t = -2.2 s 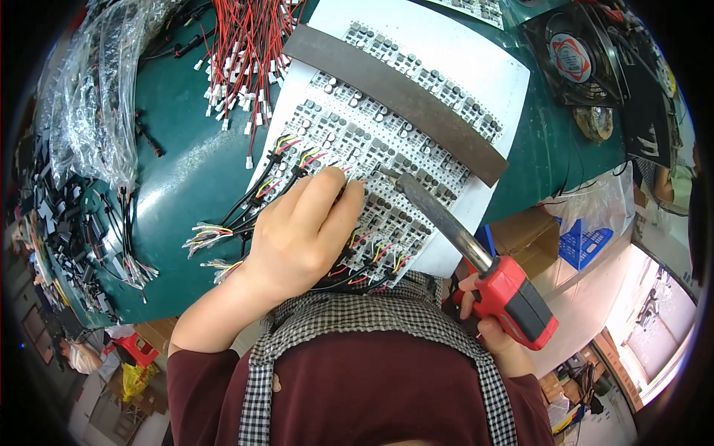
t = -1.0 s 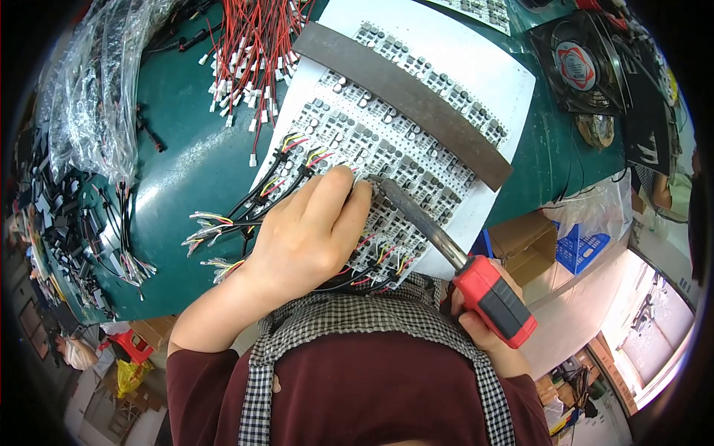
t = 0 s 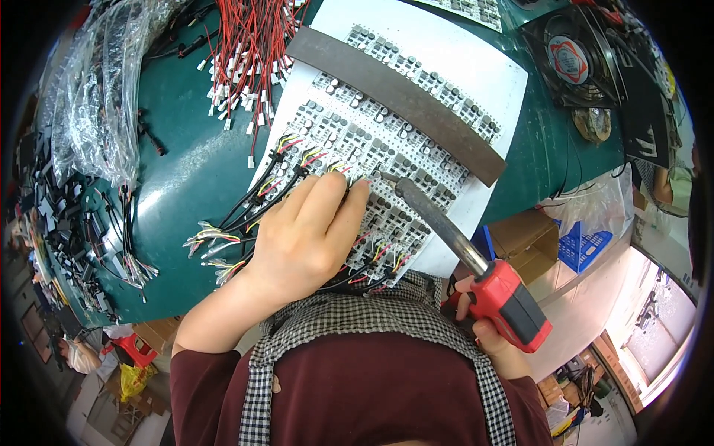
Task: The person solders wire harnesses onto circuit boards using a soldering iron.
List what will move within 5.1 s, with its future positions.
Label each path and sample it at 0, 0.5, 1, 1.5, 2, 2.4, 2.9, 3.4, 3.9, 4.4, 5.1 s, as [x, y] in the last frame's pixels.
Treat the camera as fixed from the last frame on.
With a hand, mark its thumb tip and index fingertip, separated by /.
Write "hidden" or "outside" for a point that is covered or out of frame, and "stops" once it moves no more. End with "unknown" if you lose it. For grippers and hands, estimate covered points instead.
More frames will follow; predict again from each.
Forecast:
red soldering gun: [493, 283] [487, 280] [470, 280] [484, 283] [480, 280] [473, 277] [473, 274] [506, 276] [533, 276] [514, 301] [501, 238]
black wire harness with coloured leads: [234, 268] [235, 267] [235, 266] [235, 266] [250, 257] [249, 257] [250, 258] [253, 257] [301, 212] stops
left hand: [339, 213]/[358, 185] [342, 213]/[360, 186] [340, 219]/[361, 183] [340, 218]/[360, 182] [345, 222]/[364, 187] [351, 214]/[361, 184] [350, 214]/[360, 185] [351, 214]/[353, 196] [289, 187]/[275, 168] [126, 181]/[120, 173] [404, 312]/[404, 312]
right hand: [450, 327]/[476, 270] [452, 323]/[476, 264] [445, 313]/[473, 265] [449, 325]/[475, 268] [448, 319]/[476, 265] [450, 313]/[466, 272] [444, 314]/[470, 257] [484, 323]/[479, 268] [512, 321]/[513, 274] [483, 345]/[485, 292] [423, 322]/[451, 275]

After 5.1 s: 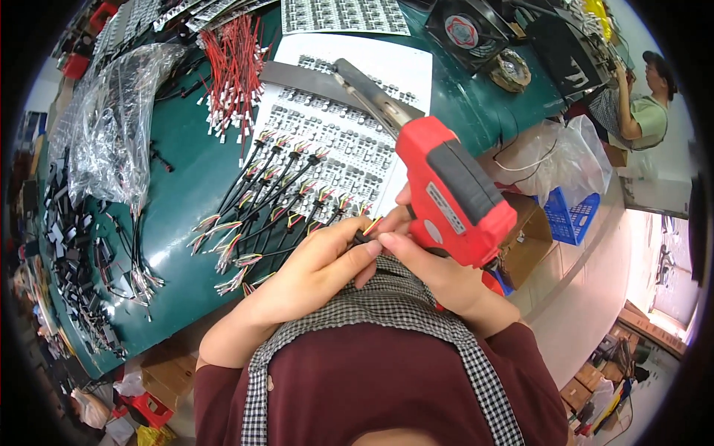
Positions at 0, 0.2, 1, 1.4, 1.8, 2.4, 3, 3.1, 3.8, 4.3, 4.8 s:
red soldering gun: [424, 145] [426, 141] [421, 134] [422, 136] [420, 140] [451, 139] [477, 201] [476, 216] [468, 231] [454, 227] [471, 233]
black wire harness with coloured leads: [363, 236] [369, 235] [372, 218] [370, 223] [367, 224] [289, 214] [337, 166] [338, 166] stops
left hand: [377, 244]/[381, 253] [383, 242]/[385, 246] [363, 223]/[359, 217] [362, 219]/[359, 212] [367, 231]/[364, 230] [284, 222]/[281, 212] [322, 184]/[328, 165] [322, 183]/[327, 164] [321, 194]/[333, 164] stops
right hand: [391, 239]/[400, 190] [391, 230]/[424, 147] [379, 230]/[418, 144] [382, 223]/[411, 160] [378, 230]/[422, 143] [412, 220]/[412, 183] [470, 248]/[448, 207] [458, 263]/[450, 221] [449, 278]/[452, 224] [443, 255]/[444, 234] [448, 278]/[455, 223]

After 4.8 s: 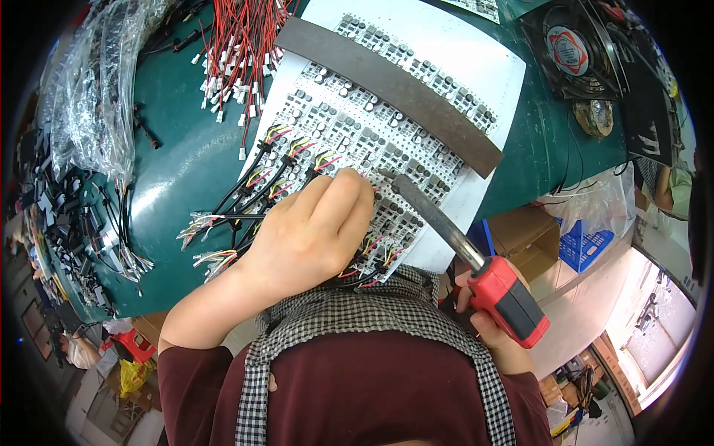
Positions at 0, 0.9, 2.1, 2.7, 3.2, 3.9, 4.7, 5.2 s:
red soldering gun: [492, 279] [499, 275] [478, 273] [503, 280] [502, 286] [491, 288] [475, 284] [475, 284]
black wire harness with coloured leads: [371, 186] [371, 187] [365, 180] [365, 181] [361, 176] [350, 191] [362, 178] [362, 179]
right hand: [454, 319]/[479, 262] [456, 313]/[478, 264] [446, 315]/[469, 256] [460, 319]/[480, 266] [461, 322]/[481, 274] [454, 330]/[479, 272] [438, 322]/[468, 268] [438, 324]/[469, 271]

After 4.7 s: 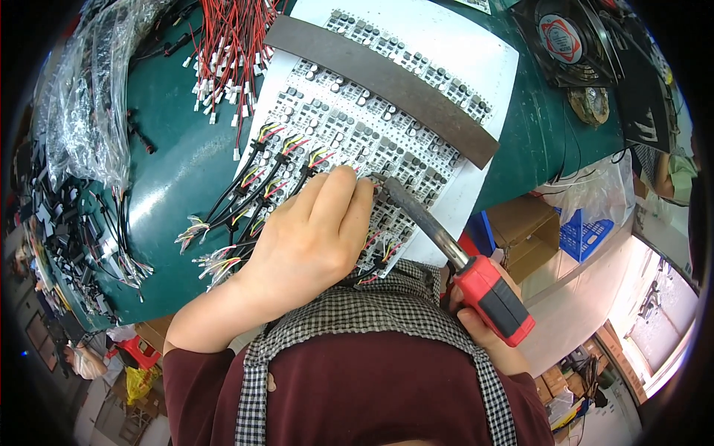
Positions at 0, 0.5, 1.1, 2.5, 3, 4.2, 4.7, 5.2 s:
red soldering gun: [476, 277] [476, 277] [495, 288] [477, 279] [486, 291] [479, 285] [475, 281] [473, 284]
black wire harness with coloured leads: [358, 173] [358, 174] [241, 254] [247, 242] hidden [246, 246] [257, 249] [259, 245]
right hand: [441, 316]/[469, 261] [441, 318]/[470, 264] [449, 330]/[476, 274] [441, 311]/[474, 266] [461, 324]/[463, 277] [442, 322]/[474, 270] [439, 319]/[471, 266] [449, 323]/[468, 277]

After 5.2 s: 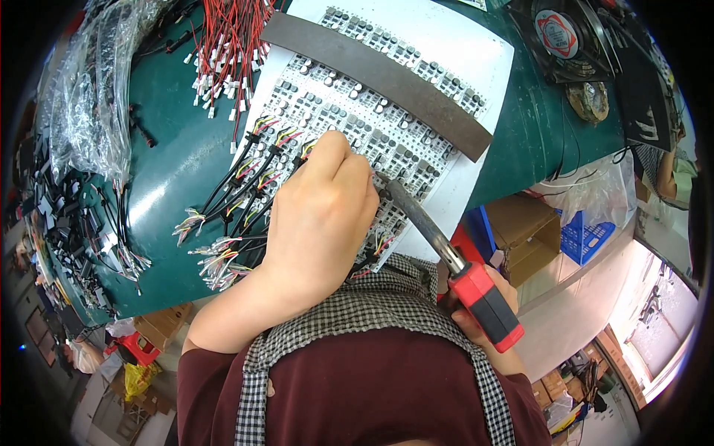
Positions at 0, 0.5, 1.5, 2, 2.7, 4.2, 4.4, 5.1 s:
red soldering gun: [469, 281] [467, 279] [512, 278] [527, 265] [522, 277] [527, 275] [525, 284] [490, 209]
black wire harness with coloured leads: [253, 237] [253, 237] [246, 242] [297, 218] stops
black wire harness with coloured leads: hidden hidden hidden hidden [122, 192] [167, 220] [166, 184] [383, 280]
left hand: [358, 183]/[353, 187] [358, 183]/[353, 187] [346, 192]/[352, 183] [131, 193]/[124, 190] [120, 191]/[115, 190] [146, 259]/[149, 245] [168, 191]/[161, 190] [375, 303]/[395, 281]
right hand: [443, 320]/[463, 274] [445, 318]/[461, 273] [491, 324]/[477, 271] [506, 312]/[507, 264] [487, 322]/[490, 275] [500, 318]/[506, 268] [495, 326]/[499, 273] [419, 290]/[473, 220]

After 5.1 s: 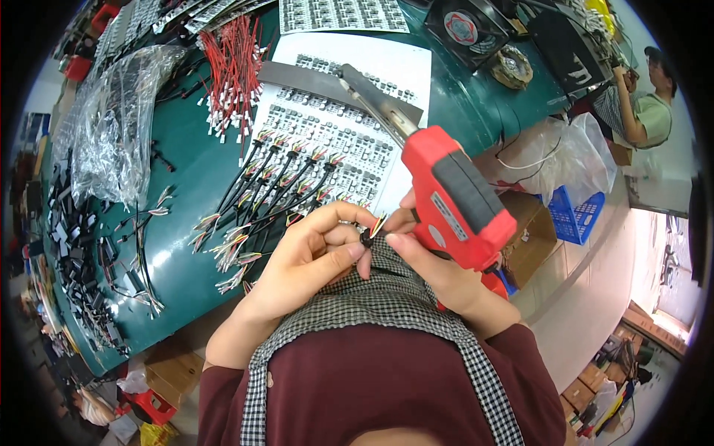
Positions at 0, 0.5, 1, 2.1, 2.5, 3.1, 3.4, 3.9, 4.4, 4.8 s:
red soldering gun: [431, 154] [417, 146] [435, 150] [465, 228] [458, 231] [468, 233] [457, 231] [485, 227] [489, 234] [483, 245]
black wire harness with coloured leads: [367, 237] [368, 226] [343, 249] [347, 172] [349, 173] [347, 173] [347, 173] [342, 172] [331, 192] [337, 193]
left hand: [360, 245]/[373, 226] [371, 235]/[368, 227] [341, 245]/[342, 233] [338, 189]/[342, 171] [335, 187]/[340, 171] [336, 188]/[340, 171] [335, 187]/[340, 171] [335, 186]/[338, 172] [336, 201]/[344, 170] [335, 202]/[345, 175]
right hand: [397, 236]/[423, 168] [382, 229]/[414, 156] [394, 232]/[402, 196] [448, 271]/[451, 216] [444, 272]/[449, 216] [451, 276]/[455, 224] [442, 273]/[450, 217] [471, 267]/[455, 236] [464, 273]/[458, 244] [463, 289]/[466, 238]

